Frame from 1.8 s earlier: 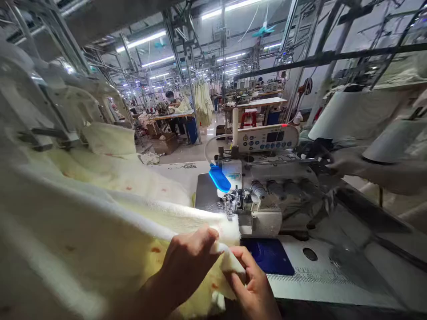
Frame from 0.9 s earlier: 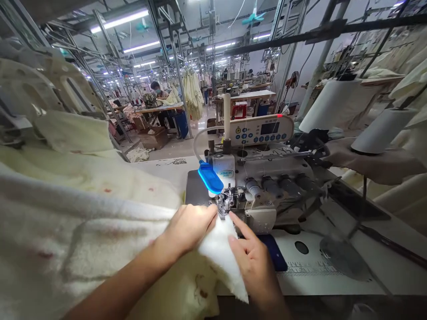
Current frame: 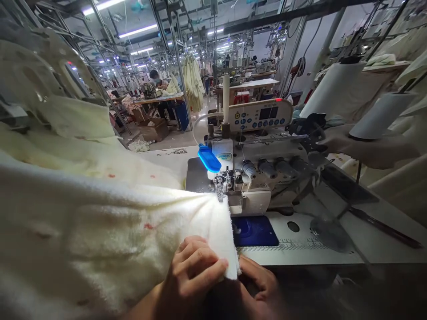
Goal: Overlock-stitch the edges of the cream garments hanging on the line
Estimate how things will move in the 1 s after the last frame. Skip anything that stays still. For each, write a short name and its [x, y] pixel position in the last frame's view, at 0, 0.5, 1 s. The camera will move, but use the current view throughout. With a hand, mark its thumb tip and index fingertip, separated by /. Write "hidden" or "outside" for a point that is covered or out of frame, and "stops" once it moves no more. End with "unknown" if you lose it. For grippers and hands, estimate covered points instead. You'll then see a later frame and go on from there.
left hand: [219, 270]/[228, 263] [221, 266]/[228, 266] [208, 234]/[222, 218]
right hand: [229, 272]/[228, 288] [246, 265]/[234, 266] unknown

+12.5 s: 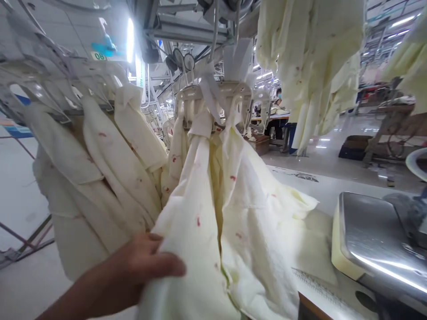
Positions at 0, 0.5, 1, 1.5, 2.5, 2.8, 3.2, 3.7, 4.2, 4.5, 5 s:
cream fleece garment with red print: hidden [159, 231] [243, 217] [255, 206] [275, 202] [269, 196] [272, 199] [288, 209] [286, 215] [280, 213] [278, 208]

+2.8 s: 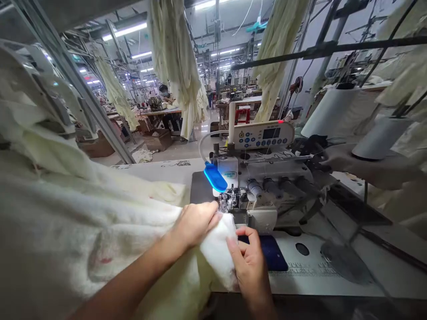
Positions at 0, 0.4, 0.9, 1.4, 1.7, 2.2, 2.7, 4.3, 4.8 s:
cream fleece garment with red print: [100, 227] [109, 225] [116, 236] [109, 248] [106, 249] [106, 240] [120, 231] [103, 225] hidden
left hand: [218, 213]/[211, 216] [218, 215]/[213, 220] [224, 277]/[235, 256] [227, 298]/[236, 290] [226, 316]/[237, 302] [227, 291]/[236, 273] [212, 243]/[225, 227] [213, 193]/[216, 187] unknown
right hand: [229, 235]/[234, 235] [232, 238]/[230, 222] [233, 267]/[239, 241] [233, 303]/[233, 316] [247, 302]/outside unknown

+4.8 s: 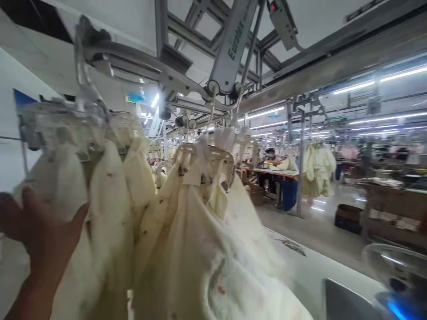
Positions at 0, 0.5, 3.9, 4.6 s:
cream fleece garment with red print: [63, 213] [177, 256] outside [204, 300]

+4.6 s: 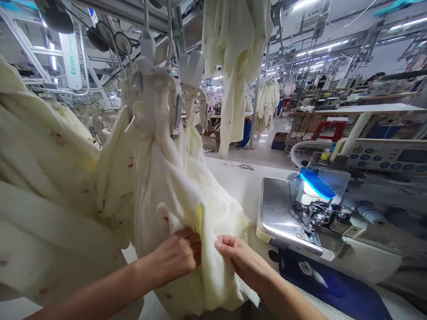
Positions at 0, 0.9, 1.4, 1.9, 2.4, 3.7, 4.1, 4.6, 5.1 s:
cream fleece garment with red print: [187, 222] [193, 201] [195, 207] [196, 208] [201, 189] [193, 201] [200, 207] [208, 210] [213, 211]
left hand: [197, 254]/[198, 255] [294, 222]/[282, 219] [296, 219]/[296, 213] [308, 266]/[298, 264] [304, 219]/[292, 220] [313, 274]/[328, 263] [306, 281]/[321, 281] [318, 305]/[332, 300] [317, 288]/[328, 284]
right hand: [218, 240]/[218, 249] [323, 235]/[331, 234] [225, 256]/[223, 261] [324, 275]/[322, 281] [329, 249]/[327, 251] [326, 275]/[329, 259] [311, 290]/[299, 281] [338, 310]/outside [367, 317]/[343, 301]

